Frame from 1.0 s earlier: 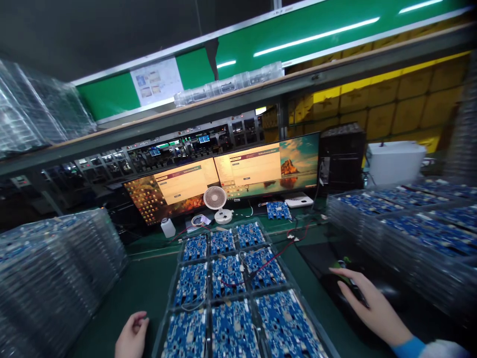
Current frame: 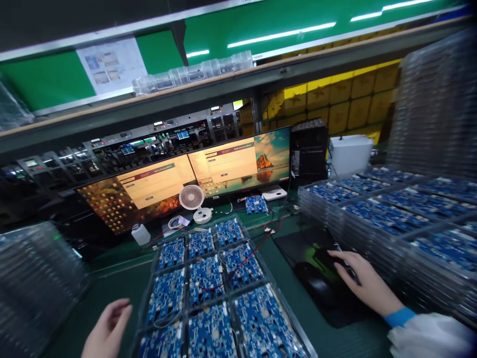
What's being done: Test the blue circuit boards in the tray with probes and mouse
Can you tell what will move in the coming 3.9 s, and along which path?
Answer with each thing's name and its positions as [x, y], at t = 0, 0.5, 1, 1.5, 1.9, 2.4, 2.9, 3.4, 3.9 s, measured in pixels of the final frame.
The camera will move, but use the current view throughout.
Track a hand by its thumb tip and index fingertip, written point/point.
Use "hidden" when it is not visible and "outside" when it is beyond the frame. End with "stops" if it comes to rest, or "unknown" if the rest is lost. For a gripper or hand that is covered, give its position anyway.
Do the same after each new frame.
black marker pen: [347, 266] [353, 266] [352, 267] [350, 264] [303, 257] [258, 272] [260, 269] [264, 268] [268, 272]
red and black power lead: [244, 262] [244, 262] [251, 253] [248, 256] [241, 263] [249, 294] [256, 298] [248, 295] [245, 292]
yellow probe cable with white connector: [220, 263] [229, 259] [239, 256] [224, 260] [224, 260] [224, 260] [234, 253] [215, 254] [216, 256]
black computer mouse: [333, 262] [335, 263] [335, 262] [334, 263] [341, 268] stops
right hand: [336, 265]/[329, 255] [340, 265]/[334, 254] [339, 267]/[333, 255] [340, 267]/[333, 255] [298, 266]/[290, 256] [259, 276]/[249, 277] [263, 280]/[252, 278] [267, 276]/[254, 273] [267, 276]/[256, 274]

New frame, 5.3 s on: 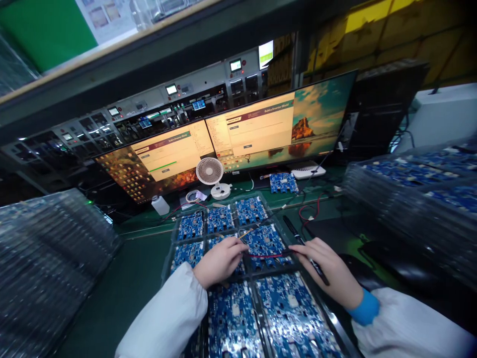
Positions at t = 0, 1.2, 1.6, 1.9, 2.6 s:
red and black power lead: [268, 257] [264, 213] [262, 215] [261, 218] [262, 214]
left hand: [241, 254]/[250, 252] [233, 232]/[237, 232] [234, 232]/[238, 233] [234, 233]/[238, 233] [232, 233]/[234, 227]

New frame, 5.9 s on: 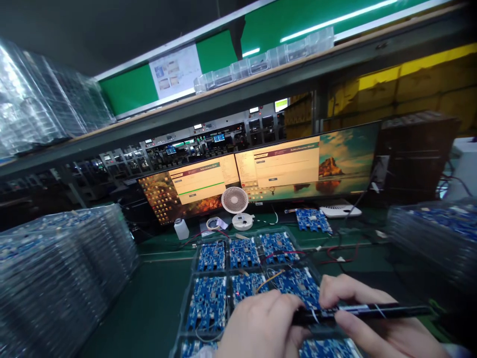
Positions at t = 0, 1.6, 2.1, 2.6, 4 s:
black marker pen: [358, 312] [364, 320] [314, 238] [263, 230] [255, 231]
black pen cap: [300, 317] [300, 324] [201, 266] [191, 260] [197, 261]
left hand: [291, 331]/[303, 311] [292, 329]/[281, 337] [208, 263]/[207, 284] [199, 256]/[197, 274] [200, 256]/[204, 260]

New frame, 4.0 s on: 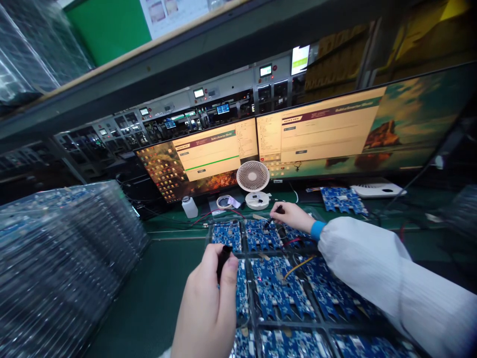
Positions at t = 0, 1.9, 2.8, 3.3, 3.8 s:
black marker pen: [277, 212] outside outside outside outside
black pen cap: [224, 259] outside outside outside outside
red and blue test lead: hidden [251, 214] [226, 211] [204, 332] [203, 339]
left hand: [231, 255]/[231, 256] [268, 225]/[260, 223] [251, 206]/[244, 207] outside outside
right hand: [267, 212]/[266, 210] outside unknown

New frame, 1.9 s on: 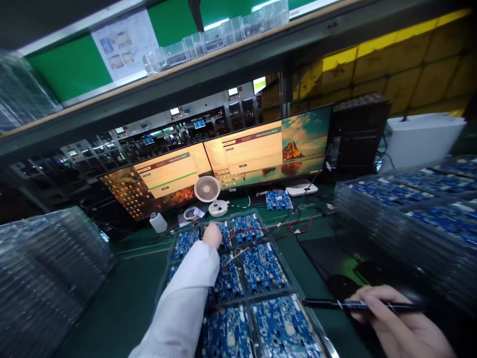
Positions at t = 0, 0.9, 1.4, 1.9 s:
black marker pen: [364, 305] [347, 308] [338, 309] [336, 306]
black pen cap: [317, 303] [309, 308] [304, 311] [304, 307]
red and blue test lead: [209, 222] [185, 222] [146, 317] [150, 327]
left hand: [223, 229]/[218, 229] [206, 215]/[201, 216] [160, 344]/outside outside

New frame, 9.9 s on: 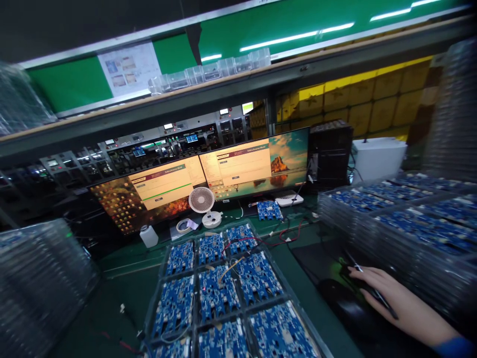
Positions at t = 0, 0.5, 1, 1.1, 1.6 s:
black marker pen: [370, 285] [370, 287] [376, 280] [378, 280] [380, 278]
right hand: [361, 289]/[348, 276] [360, 290]/[347, 275] [364, 288]/[352, 271] [365, 288]/[353, 272] [367, 286]/[358, 269]

